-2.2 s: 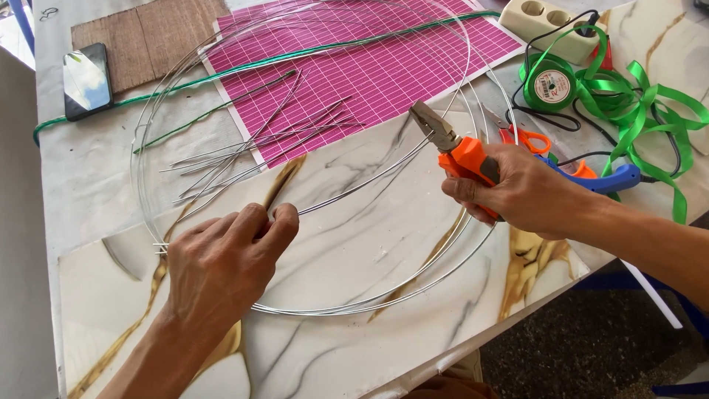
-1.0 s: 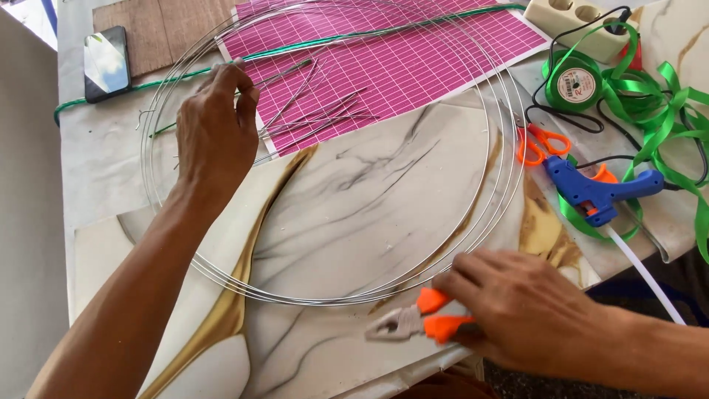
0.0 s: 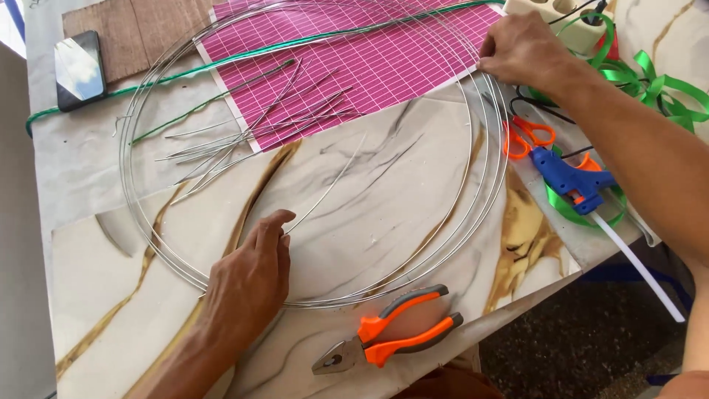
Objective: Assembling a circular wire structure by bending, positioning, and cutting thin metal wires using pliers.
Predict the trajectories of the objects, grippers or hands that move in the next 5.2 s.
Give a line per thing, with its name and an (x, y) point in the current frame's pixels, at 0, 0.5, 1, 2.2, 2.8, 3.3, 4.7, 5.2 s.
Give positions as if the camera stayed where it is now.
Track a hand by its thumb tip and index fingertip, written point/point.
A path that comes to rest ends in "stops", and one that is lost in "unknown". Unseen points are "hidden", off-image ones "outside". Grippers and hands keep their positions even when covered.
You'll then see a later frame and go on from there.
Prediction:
large coil of silver wire: (314, 152) (313, 154) (310, 153) (317, 157) (295, 161) (304, 173) (284, 154) (286, 146)
short silver wire piece: (305, 216) (308, 216) (308, 220) (311, 219) (282, 186) (282, 239) (213, 200) (204, 191)
left hand: (284, 242)/(287, 218) (284, 244)/(291, 218) (283, 246)/(291, 219) (286, 247)/(291, 222) (257, 231)/(259, 199) (283, 247)/(302, 237) (216, 200)/(187, 224) (199, 188)/(180, 221)
right hand: (475, 65)/(484, 61) (472, 60)/(483, 56) (469, 67)/(486, 64) (489, 72)/(504, 65) (443, 76)/(432, 85) (260, 367)/(255, 374) (263, 166)/(308, 131) (250, 151)/(307, 121)

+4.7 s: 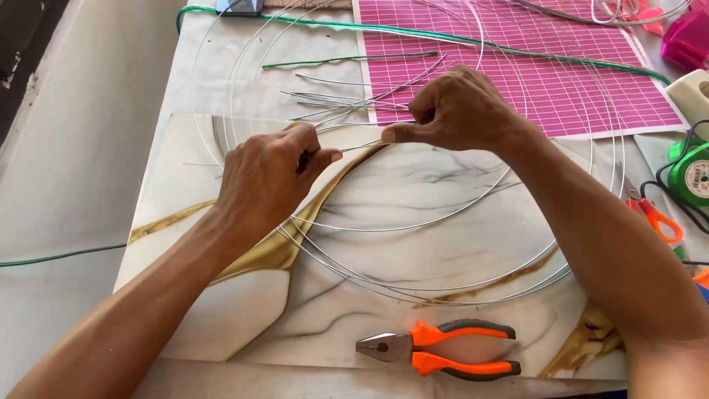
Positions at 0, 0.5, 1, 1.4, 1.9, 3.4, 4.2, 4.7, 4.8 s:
large coil of silver wire: (415, 139) (419, 132) (412, 117) (414, 117) (402, 103) stops
short silver wire piece: (332, 152) (331, 140) (322, 147) (325, 166) (330, 152) (333, 160) (331, 145) (340, 147) (341, 147)
left hand: (337, 153)/(303, 162) (331, 136)/(301, 158) (326, 145)/(304, 166) (330, 162)/(305, 185) (332, 150)/(304, 168) (329, 158)/(299, 179) (318, 146)/(292, 166) (313, 153)/(309, 157) (315, 154)/(310, 159)
right hand: (388, 141)/(446, 127) (382, 122)/(449, 118) (428, 101)/(471, 95) (456, 86)/(489, 83) (419, 126)/(452, 119) (379, 139)/(449, 130) (376, 132)/(443, 130) (422, 125)/(410, 127) (439, 114)/(425, 121)

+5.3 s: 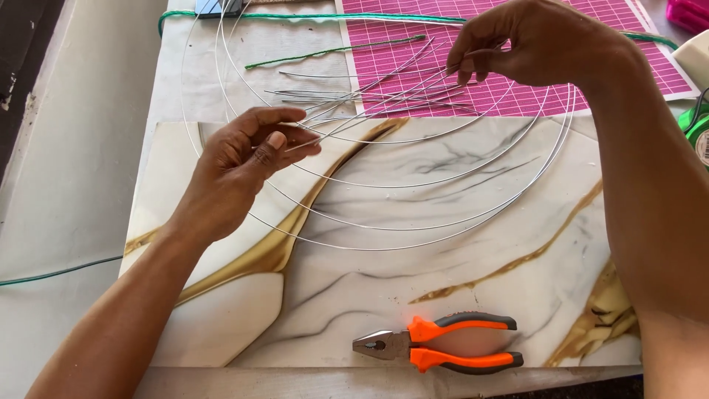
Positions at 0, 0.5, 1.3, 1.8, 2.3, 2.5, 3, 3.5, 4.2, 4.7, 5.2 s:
short silver wire piece: (349, 124) (358, 150) (352, 155) (363, 171) (371, 178) (377, 161) (339, 154) (353, 151) (352, 160) (326, 141) (319, 142)
left hand: (288, 140)/(303, 119) (304, 154)/(326, 143) (281, 154)/(305, 136) (277, 165)/(313, 150) (323, 226)/(326, 144) (318, 205)/(328, 151) (308, 164)/(321, 178) (309, 170)/(327, 190) (324, 185)/(328, 185) (293, 150)/(301, 162) (228, 157)/(282, 157)
right hand: (465, 70)/(449, 74) (430, 84)/(431, 86) (394, 107)/(366, 109) (403, 103)/(375, 113) (408, 85)/(380, 95) (403, 90)/(381, 97) (371, 134)/(363, 135) (394, 130)/(397, 126) (383, 140)/(383, 136) (410, 110)/(383, 105) (434, 112)/(399, 113)

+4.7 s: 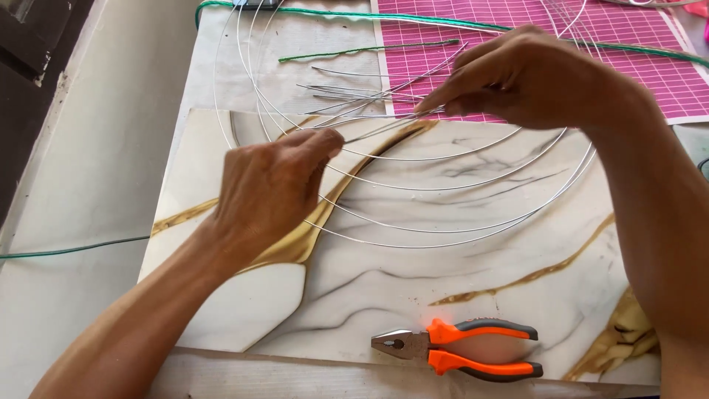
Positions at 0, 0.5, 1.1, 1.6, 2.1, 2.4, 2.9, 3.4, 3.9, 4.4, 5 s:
orange-handled pliers: (451, 347) (451, 347) (451, 347) (451, 347) (451, 347) (456, 346) (519, 268) (517, 228) (463, 217) (451, 207) (448, 186)
short silver wire piece: (360, 137) (351, 138) (348, 153) (349, 137) (316, 146) (318, 147) (315, 153) (312, 163) (303, 170) (300, 168) (296, 174)
left hand: (327, 143)/(333, 156) (261, 147)/(314, 150) (362, 136)/(365, 140) (321, 138)/(357, 140) (341, 131)/(357, 148) (347, 129)/(352, 151) (346, 134)/(347, 159) (354, 142)/(351, 164) (354, 142)/(357, 166) (349, 143)/(347, 166) (318, 157)/(356, 172)
right hand: (446, 112)/(420, 105) (468, 116)/(433, 115) (440, 123)/(411, 128) (434, 109)/(412, 116) (413, 183)/(429, 128) outside/(452, 311) (509, 304)/(484, 303) (495, 289)/(466, 247) (450, 260)/(422, 221) (432, 252)/(420, 230) (426, 205)/(413, 195)

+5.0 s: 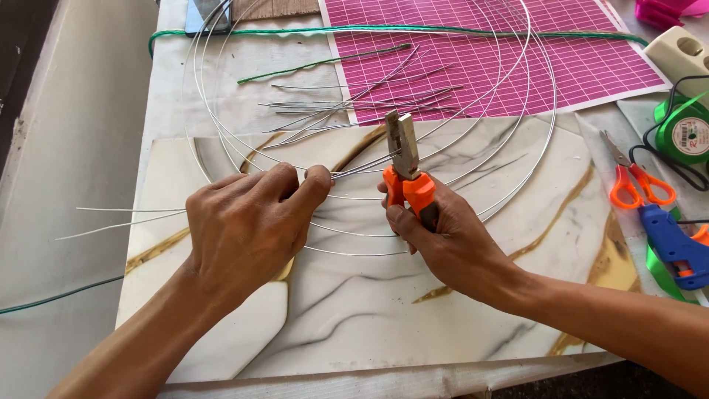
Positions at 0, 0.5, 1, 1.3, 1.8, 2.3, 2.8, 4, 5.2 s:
orange-handled pliers: (409, 186) (405, 190) (408, 179) (414, 186) (436, 264) (431, 294) (437, 291) stops
short silver wire piece: (255, 194) (248, 195) (234, 196) (242, 200) (254, 173) (284, 123) hidden (327, 239) (313, 258)
short silver wire piece: hidden hidden hidden hidden (259, 168) (295, 117) (335, 132) (359, 136) (359, 136)
left hand: (275, 175)/(315, 184) (256, 192)/(316, 186) (257, 188)/(315, 183) (256, 200)/(320, 186) (291, 150)/(296, 152) (350, 97)/(355, 95) (409, 75)/(414, 91) (371, 252)/(375, 213) (340, 247)/(352, 247)
right hand: (390, 207)/(378, 198) (382, 198)/(383, 206) (375, 203)/(383, 203) (376, 212)/(414, 223) (433, 288)/(437, 243) (432, 308)/(433, 269) (489, 242)/(481, 219) (587, 122)/(574, 112) (527, 8)/(529, 14)

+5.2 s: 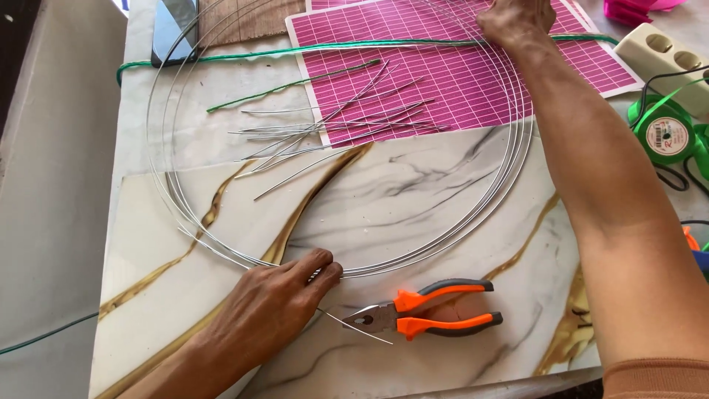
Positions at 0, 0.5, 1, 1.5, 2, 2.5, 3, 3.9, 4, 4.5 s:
large coil of silver wire: (341, 124) (336, 132) (326, 147) (306, 170) (305, 171) (303, 170) (299, 168) (289, 168) stops
short silver wire piece: (288, 292) (283, 283) (229, 270) (458, 189) (456, 214) (419, 174) (409, 157) (383, 147) (382, 144) (375, 151)
left hand: (316, 277)/(327, 276) (335, 281)/(329, 264) (353, 326)/(337, 282) (448, 204)/(433, 181) (428, 266)/(428, 165) (384, 82)/(403, 87) (366, 56)/(390, 29) (336, 46)/(331, 54) (332, 25)/(339, 50) (345, 37)/(355, 50)

